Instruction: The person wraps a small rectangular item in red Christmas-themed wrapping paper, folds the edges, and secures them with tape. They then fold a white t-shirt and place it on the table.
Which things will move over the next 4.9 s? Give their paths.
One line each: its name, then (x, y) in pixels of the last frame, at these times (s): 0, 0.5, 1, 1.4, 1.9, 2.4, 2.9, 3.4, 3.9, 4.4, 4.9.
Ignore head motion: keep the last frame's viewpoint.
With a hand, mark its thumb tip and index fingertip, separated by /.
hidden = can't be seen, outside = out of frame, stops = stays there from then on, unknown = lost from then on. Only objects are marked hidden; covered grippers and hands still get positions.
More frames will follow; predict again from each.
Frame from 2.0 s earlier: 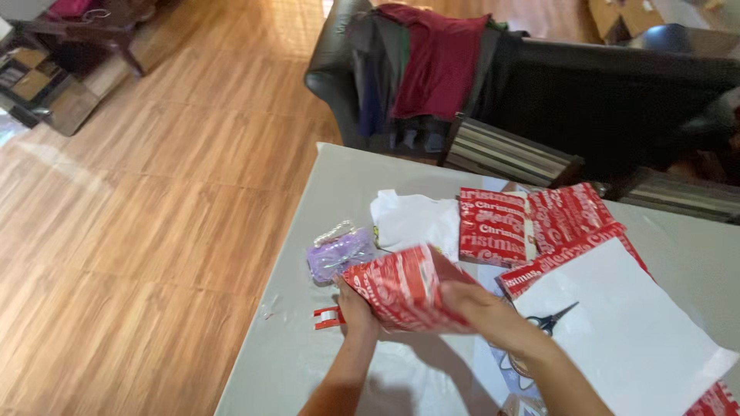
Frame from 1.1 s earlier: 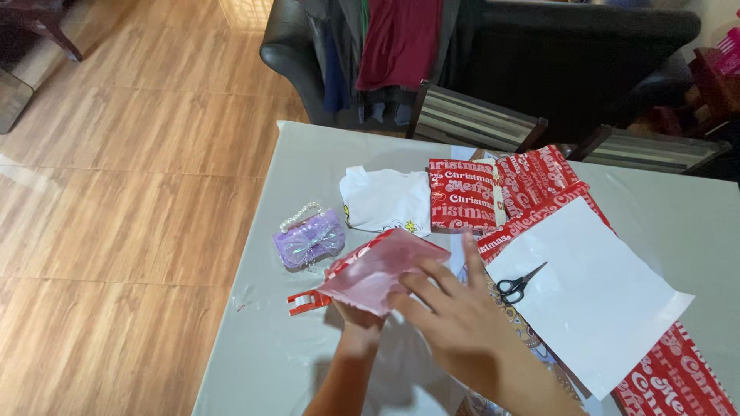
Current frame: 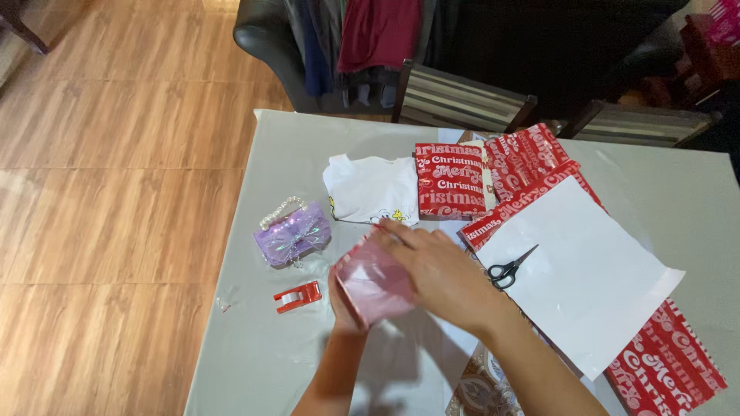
red Christmas wrapping paper pouch: (376, 277) (371, 279) (366, 295) (374, 272) (382, 246) (383, 247) (454, 305) (501, 330) (532, 328) stops
white Peanuts t-shirt: (371, 190) (371, 190) (371, 190) (371, 190) (371, 190) (371, 190) (371, 190) (371, 190) (406, 230) (399, 253) (407, 282)
purple purse with pearl handle: (293, 235) (293, 235) (293, 235) (293, 235) (293, 235) (293, 235) (293, 235) (293, 235) (293, 235) (299, 214) (304, 205)
left hand: (334, 265)/(362, 251) (324, 270)/(348, 253) (334, 260)/(364, 252) (290, 249)/(322, 234) (318, 255)/(309, 225) (321, 253)/(314, 233) (355, 271)/(350, 256) (361, 214)/(332, 200) (405, 290)/(412, 280) (298, 231)/(259, 205) (305, 230)/(268, 212)
right hand: (410, 280)/(380, 240) (432, 273)/(399, 247) (427, 290)/(401, 264) (447, 262)/(443, 252) (459, 249)/(443, 243) (443, 260)/(439, 247) (499, 279)/(491, 272) (499, 292)/(500, 277) (417, 251)/(422, 241) (424, 281)/(425, 270) (446, 310)/(436, 306)

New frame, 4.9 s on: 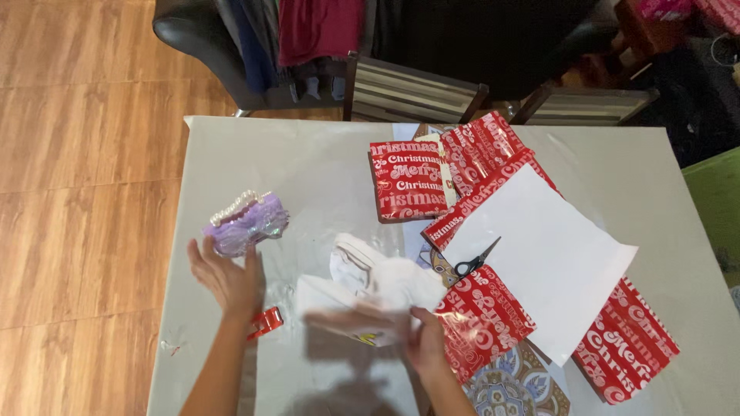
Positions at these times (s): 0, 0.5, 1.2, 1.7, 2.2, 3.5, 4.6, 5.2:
white Peanuts t-shirt: (370, 291) (358, 310) (424, 273) (412, 319) (287, 321) (354, 279) (378, 240) (364, 286)
red tape dispenser: (265, 322) (238, 291) (227, 297) stops
left hand: (254, 251)/(207, 238) (242, 310)/(228, 285) (300, 305)/(300, 292) (376, 243)/(378, 223) (188, 208)/(204, 192) (213, 289)/(220, 266) (148, 198)/(123, 164) (178, 341)/(158, 316)
right hand: (414, 311)/(405, 307) (397, 298)/(395, 259) (510, 146)/(511, 137) (389, 263)/(392, 208) (401, 301)/(399, 298) (581, 124)/(559, 127) (594, 138)/(592, 118) (530, 290)/(520, 281)

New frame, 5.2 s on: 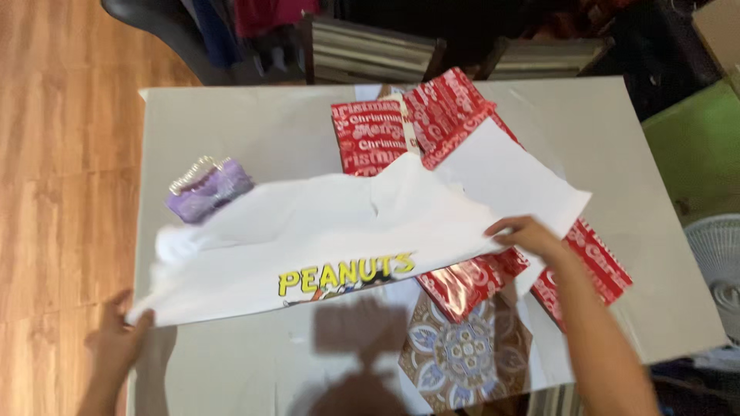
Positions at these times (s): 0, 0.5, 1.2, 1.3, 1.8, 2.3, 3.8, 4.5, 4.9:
white Peanuts t-shirt: (330, 245) (326, 263) (328, 265) (331, 265) (333, 268) (335, 271) (319, 288) (330, 288) (321, 291)
left hand: (153, 314)/(130, 292) (169, 331)/(145, 311) (302, 279)/(304, 256) (302, 272)/(304, 253) (293, 260)/(297, 242) (230, 250)/(213, 236) (327, 294)/(326, 272) (205, 307)/(173, 321) (174, 330)/(147, 339)
right hand: (496, 241)/(487, 234) (487, 263)/(491, 268) (428, 254)/(425, 242) (438, 277)/(427, 274) (437, 264)/(446, 269) (421, 228)/(424, 230) (448, 255)/(458, 252) (372, 292)/(358, 274) (380, 290)/(366, 278)

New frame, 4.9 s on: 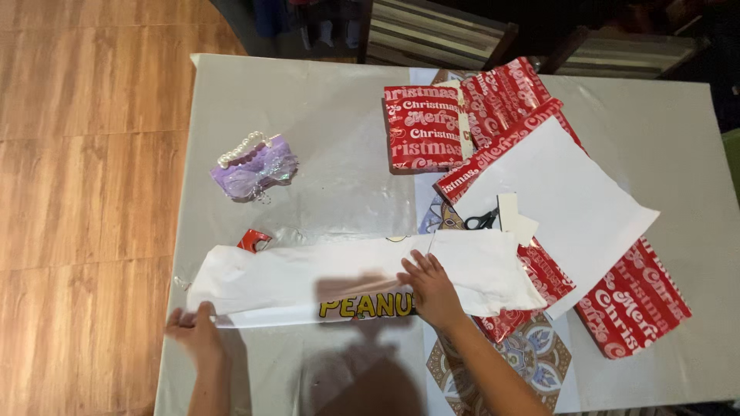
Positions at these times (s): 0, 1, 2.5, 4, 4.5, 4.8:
white Peanuts t-shirt: (353, 281) (419, 272) (422, 269) (375, 278) (370, 274) (398, 274)
left hand: (207, 300)/(182, 304) (360, 270)/(365, 250) (376, 284)/(367, 264) (363, 298)/(357, 269) (341, 288)/(306, 273) (358, 270)/(360, 258)
right hand: (414, 288)/(400, 274) (417, 272)/(391, 261) (431, 270)/(444, 244) (369, 294)/(375, 272) (352, 306)/(357, 281) (391, 275)/(396, 251)

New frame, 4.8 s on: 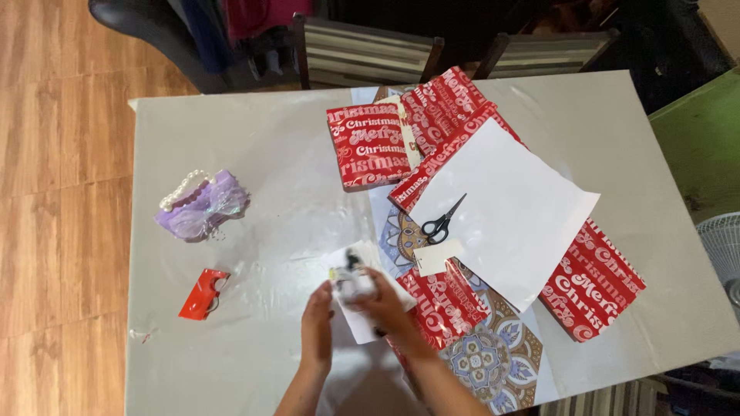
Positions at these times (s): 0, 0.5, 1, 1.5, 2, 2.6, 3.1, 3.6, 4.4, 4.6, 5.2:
white Peanuts t-shirt: (364, 292) (362, 283) (361, 272) (349, 296) (345, 307) (336, 323) (341, 312) (344, 292) (334, 289) (327, 295) (325, 299)
left hand: (323, 295)/(327, 282) (355, 282)/(349, 277) (365, 316)/(368, 294) (294, 263)/(331, 259) (310, 322)/(348, 297) (319, 299)/(326, 288) (331, 287)/(295, 236) (336, 296)/(312, 250) (274, 300)/(313, 274) (283, 291)/(326, 268) (270, 299)/(313, 267)
right hand: (357, 295)/(360, 269) (374, 281)/(379, 264) (386, 279)/(365, 281) (370, 297)/(353, 286) (364, 304)/(344, 304) (358, 314)/(334, 315) (354, 313)/(349, 287) (359, 297)/(351, 268) (292, 330)/(294, 283) (309, 289)/(328, 237) (315, 243)/(329, 221)

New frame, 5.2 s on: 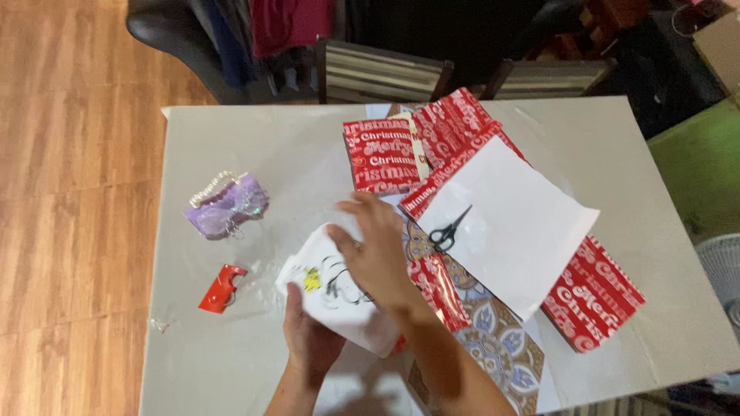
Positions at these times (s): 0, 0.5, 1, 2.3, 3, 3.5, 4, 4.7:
red Christmas wrapping paper pouch: (432, 298) (432, 298) (432, 298) (432, 298) (355, 273) (352, 255) (343, 254) (343, 244)
white Peanuts t-shirt: (338, 289) (332, 277) (345, 281) (333, 241) (396, 246) (440, 262) (431, 284) (401, 296)
left hand: (288, 284)/(327, 259) (281, 271)/(305, 250) (327, 260)/(298, 247) (296, 181)/(289, 206) (373, 269)/(362, 252) (386, 318)/(377, 266) (370, 290)/(363, 269) (365, 280)/(365, 255)
right hand: (334, 231)/(347, 213) (367, 283)/(371, 261) (364, 292)/(362, 263) (362, 241)/(357, 212) (425, 252)/(412, 240) (465, 273)/(450, 273) (455, 297)/(440, 293) (414, 307)/(408, 301)

